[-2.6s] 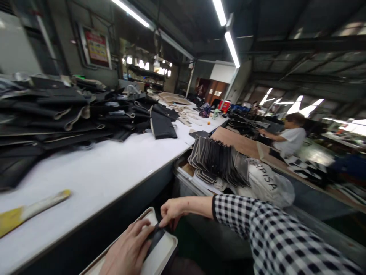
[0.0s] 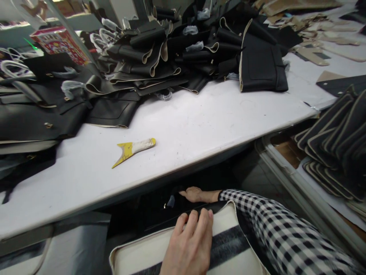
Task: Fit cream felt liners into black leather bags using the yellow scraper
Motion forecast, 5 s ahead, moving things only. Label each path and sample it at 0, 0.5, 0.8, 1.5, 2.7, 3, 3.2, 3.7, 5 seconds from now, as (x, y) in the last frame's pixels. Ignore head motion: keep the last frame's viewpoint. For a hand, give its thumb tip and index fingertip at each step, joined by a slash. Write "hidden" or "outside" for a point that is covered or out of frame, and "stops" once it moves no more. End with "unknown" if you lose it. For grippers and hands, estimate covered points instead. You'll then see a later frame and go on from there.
black leather bag with cream striped liner: (186, 254) outside outside (184, 274) outside outside outside outside outside
left hand: (205, 234)/(212, 215) (198, 237)/(205, 229) (157, 245)/(162, 234) (149, 250)/(155, 236) (139, 257)/(142, 235) (139, 252)/(148, 237) (139, 254)/(157, 241) (141, 265)/(155, 251) unknown

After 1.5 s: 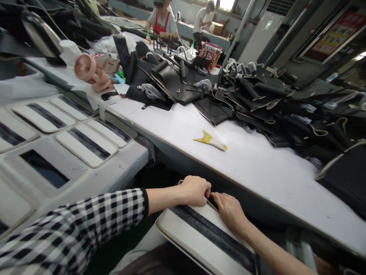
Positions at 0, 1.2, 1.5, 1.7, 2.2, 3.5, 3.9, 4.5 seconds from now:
black leather bag with cream striped liner: (209, 233) (201, 227) (206, 228) (209, 233) (209, 236) (195, 221) (206, 232) (210, 231)
left hand: (205, 200)/(208, 198) (200, 197)/(199, 189) (201, 195)/(204, 194) (200, 196)/(211, 200) (200, 202)/(208, 204) unknown
right hand: (213, 194)/(211, 203) (204, 194)/(205, 202) (212, 189)/(209, 198) (221, 187)/(216, 200) (208, 188)/(205, 199) (184, 175)/(187, 190) (185, 174)/(183, 183) (244, 225)/(233, 214)

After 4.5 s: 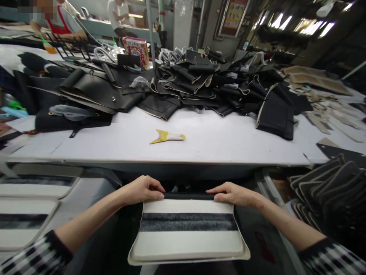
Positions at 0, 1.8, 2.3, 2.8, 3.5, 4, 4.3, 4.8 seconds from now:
left hand: (163, 197)/(164, 196) (225, 248)/(222, 254) (227, 251)/(224, 254) (199, 263)/(199, 269) (189, 261)/(192, 265) (187, 260)/(190, 256) (168, 265)/(173, 264) (166, 262)/(167, 267)
right hand: (215, 199)/(206, 193) (226, 231)/(219, 226) outside/(244, 267) outside/(228, 265) outside/(223, 263) outside/(204, 264) outside/(197, 264) outside/(192, 263)

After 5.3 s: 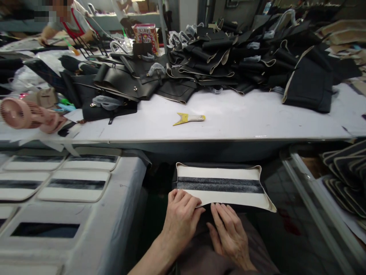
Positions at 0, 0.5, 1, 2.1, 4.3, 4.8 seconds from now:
black leather bag with cream striped liner: (220, 187) (220, 187) (218, 187) (210, 182) (225, 193) (229, 190)
yellow scraper: (189, 118) (189, 118) (189, 118) (189, 118) hidden (316, 256)
left hand: (201, 207)/(200, 208) (188, 206)/(187, 207) (182, 213)/(182, 207) (193, 212)/(198, 176) (315, 219)/(277, 207) (278, 213)/(289, 206)
right hand: (212, 222)/(212, 208) (205, 223)/(203, 209) (201, 222)/(198, 207) (210, 169)/(204, 159) unknown

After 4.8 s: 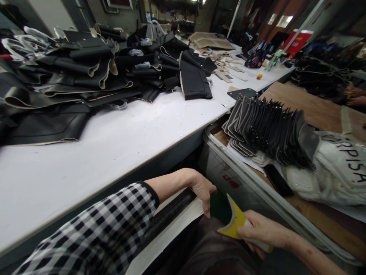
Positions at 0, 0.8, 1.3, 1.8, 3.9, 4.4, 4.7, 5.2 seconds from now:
black leather bag with cream striped liner: (166, 225) (168, 221) (169, 218) (168, 218) (166, 212) (168, 214) (164, 219) (161, 224)
yellow scraper: (243, 225) (219, 219) (214, 220) (203, 217) hidden hidden hidden (202, 183)
left hand: (207, 220)/(218, 192) (204, 209)/(218, 192) (202, 205)/(218, 198) (200, 201)/(212, 193) (179, 174)/(181, 186) (181, 179)/(182, 169) (182, 182)/(182, 170) (183, 183)/(176, 165)
right hand: (237, 232)/(241, 238) (213, 210)/(216, 223) (208, 209)/(209, 223) (200, 203)/(200, 224) unknown

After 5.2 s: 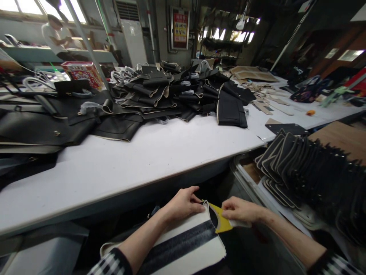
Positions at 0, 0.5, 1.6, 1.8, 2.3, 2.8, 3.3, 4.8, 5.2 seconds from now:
black leather bag with cream striped liner: (174, 246) (177, 243) (177, 243) (176, 246) (169, 251) (172, 249) (176, 248) (150, 253) (148, 256)
yellow scraper: (226, 219) (215, 197) (216, 203) (216, 206) (214, 217) (213, 210) (211, 207) (117, 226) (112, 230)
left hand: (205, 211)/(200, 187) (207, 209)/(197, 186) (204, 206)/(202, 211) (206, 206)/(201, 212) (201, 203)/(200, 212) (202, 206)/(203, 204) (202, 206)/(199, 190) (127, 230)/(131, 227) (111, 231)/(117, 230)
right hand: (221, 210)/(227, 218) (200, 187)/(211, 193) (199, 190)/(209, 196) (200, 192)/(209, 198) (202, 197)/(210, 209) (208, 192)/(213, 212) (208, 193)/(208, 197) (87, 230)/(120, 219) (76, 247)/(111, 226)

